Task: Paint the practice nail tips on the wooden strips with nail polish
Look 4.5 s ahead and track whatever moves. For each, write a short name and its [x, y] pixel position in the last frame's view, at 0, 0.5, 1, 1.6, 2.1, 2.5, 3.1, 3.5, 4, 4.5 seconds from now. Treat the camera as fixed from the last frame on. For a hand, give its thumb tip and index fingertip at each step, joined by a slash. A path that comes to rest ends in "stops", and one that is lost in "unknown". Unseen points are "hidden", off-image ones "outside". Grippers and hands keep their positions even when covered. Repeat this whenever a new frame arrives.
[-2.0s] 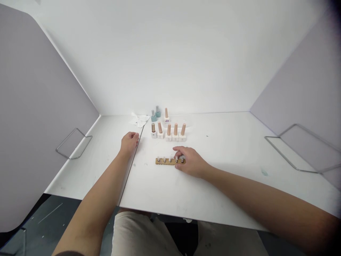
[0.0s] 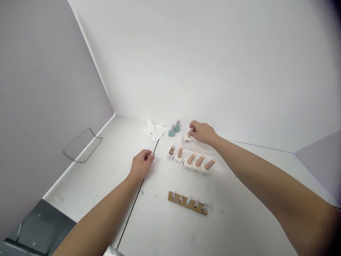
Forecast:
white square nail polish bottle with purple label: [188, 139] [188, 139] [187, 138] [187, 139] [188, 139] [203, 132] [221, 176] [217, 181] [210, 178] [211, 185]
long peach nail polish cap with brush: [190, 132] [190, 132] [189, 131] [188, 132] [189, 132] [210, 125] [241, 159] [243, 168] [228, 171] [231, 177]
left hand: [152, 155]/[152, 155] [153, 155]/[153, 156] [153, 155]/[153, 155] [153, 155]/[153, 155] [154, 156]/[153, 156] [153, 154]/[152, 153] [227, 207]/[213, 173] [228, 198]/[220, 179] [216, 191]/[210, 168] [219, 197]/[215, 179]
right hand: [192, 132]/[190, 129] [191, 132]/[189, 128] [187, 139]/[187, 129] [188, 139]/[186, 129] [187, 140]/[188, 128] [202, 133]/[211, 115] [225, 175]/[234, 135] [228, 184]/[229, 149] [227, 173]/[223, 168] [226, 172]/[230, 182]

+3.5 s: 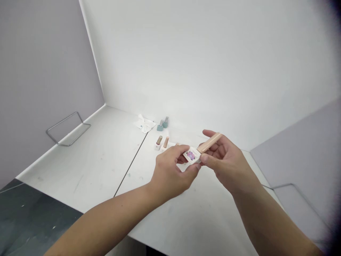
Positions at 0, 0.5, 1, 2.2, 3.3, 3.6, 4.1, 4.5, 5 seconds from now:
white square nail polish bottle with purple label: [192, 156] [187, 156] [188, 161] [181, 157] [184, 160] [184, 162] stops
long peach nail polish cap with brush: [209, 143] [200, 147] [201, 150] [191, 151] [193, 152] [195, 152] [198, 151] [199, 149] [201, 152]
left hand: [198, 163]/[194, 151] [191, 162]/[188, 149] [192, 166]/[191, 156] [184, 164]/[183, 152] [189, 167]/[187, 155] [190, 167]/[187, 156] [191, 169]/[187, 156] [190, 169]/[188, 156] [192, 170]/[190, 157]
right hand: [199, 153]/[203, 133] [199, 148]/[197, 146] [199, 147]/[201, 154] [193, 139]/[192, 157] [196, 146]/[194, 142] [197, 146]/[197, 144] [198, 145]/[196, 139] [192, 154]/[196, 139] [187, 167]/[192, 154]

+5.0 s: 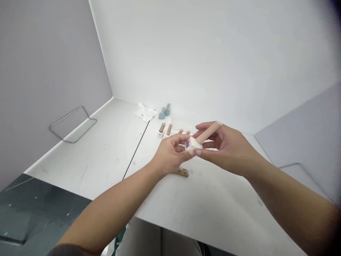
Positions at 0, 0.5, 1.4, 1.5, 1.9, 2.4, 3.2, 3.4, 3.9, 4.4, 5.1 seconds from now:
white square nail polish bottle with purple label: [193, 146] [197, 148] [204, 151] [203, 150] [198, 147] stops
long peach nail polish cap with brush: [208, 132] [214, 136] [211, 143] [210, 142] [203, 140] [202, 140] [201, 140] [201, 140] [207, 137] [207, 136] [209, 138]
left hand: [199, 151]/[196, 140] [201, 156]/[198, 140] [157, 144]/[152, 135] [158, 144]/[152, 136] [159, 145]/[154, 137] [159, 146]/[154, 137] [161, 149]/[156, 140] [161, 150]/[157, 141] [160, 152]/[157, 142] [153, 156]/[158, 145] [151, 158]/[158, 146]
right hand: [194, 149]/[198, 136] [199, 151]/[202, 136] [205, 152]/[209, 148] [204, 151]/[207, 147] [199, 149]/[200, 144] [198, 149]/[197, 140] [204, 138]/[202, 136] [203, 138]/[203, 137] [210, 133]/[210, 130] [212, 134]/[213, 132] [213, 136]/[214, 133]

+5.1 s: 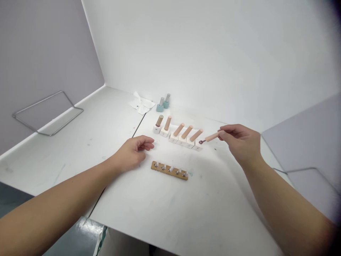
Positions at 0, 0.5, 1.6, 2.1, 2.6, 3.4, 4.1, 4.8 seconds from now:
long peach nail polish cap with brush: [214, 136] [227, 145] [179, 157] [176, 160] [172, 159] [176, 156] [169, 157] [170, 151]
left hand: [143, 157]/[152, 143] [150, 169]/[156, 143] [153, 171]/[162, 154] stops
right hand: [219, 133]/[220, 130] [235, 142]/[240, 137] [185, 152]/[189, 152] [183, 154]/[186, 154] [178, 154]/[183, 153] [181, 152]/[187, 150] [175, 150]/[178, 152] [178, 148]/[179, 149]

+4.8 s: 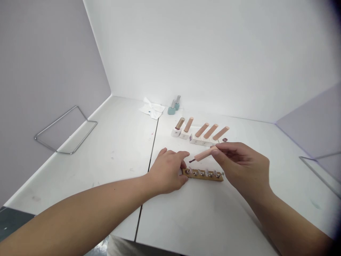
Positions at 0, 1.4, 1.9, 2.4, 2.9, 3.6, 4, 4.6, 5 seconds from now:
long peach nail polish cap with brush: [205, 154] [209, 167] [213, 166] [209, 167] [210, 173] [210, 169] [211, 171] [210, 165] [212, 170]
right hand: [215, 150]/[216, 151] [219, 171]/[222, 161] [224, 171]/[225, 163] [217, 172]/[225, 164] [219, 173]/[223, 165] [218, 172]/[225, 163] [218, 171]/[226, 162] [218, 165]/[224, 158] [222, 167]/[228, 161]

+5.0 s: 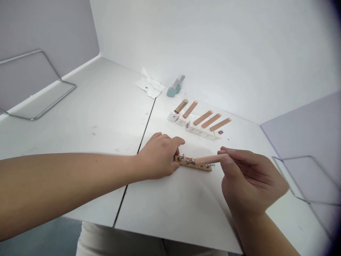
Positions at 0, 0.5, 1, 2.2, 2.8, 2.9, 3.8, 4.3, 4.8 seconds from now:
long peach nail polish cap with brush: [209, 159] [208, 151] [207, 156] [208, 160] [207, 155] [208, 158] [207, 157] [206, 152] [211, 154]
right hand: [220, 157]/[232, 152] [217, 153]/[228, 147] [214, 158]/[226, 149] [219, 157]/[229, 150] [216, 156]/[226, 149] [217, 157]/[226, 151] [215, 157]/[226, 151] [215, 155]/[226, 148] [221, 156]/[235, 148]

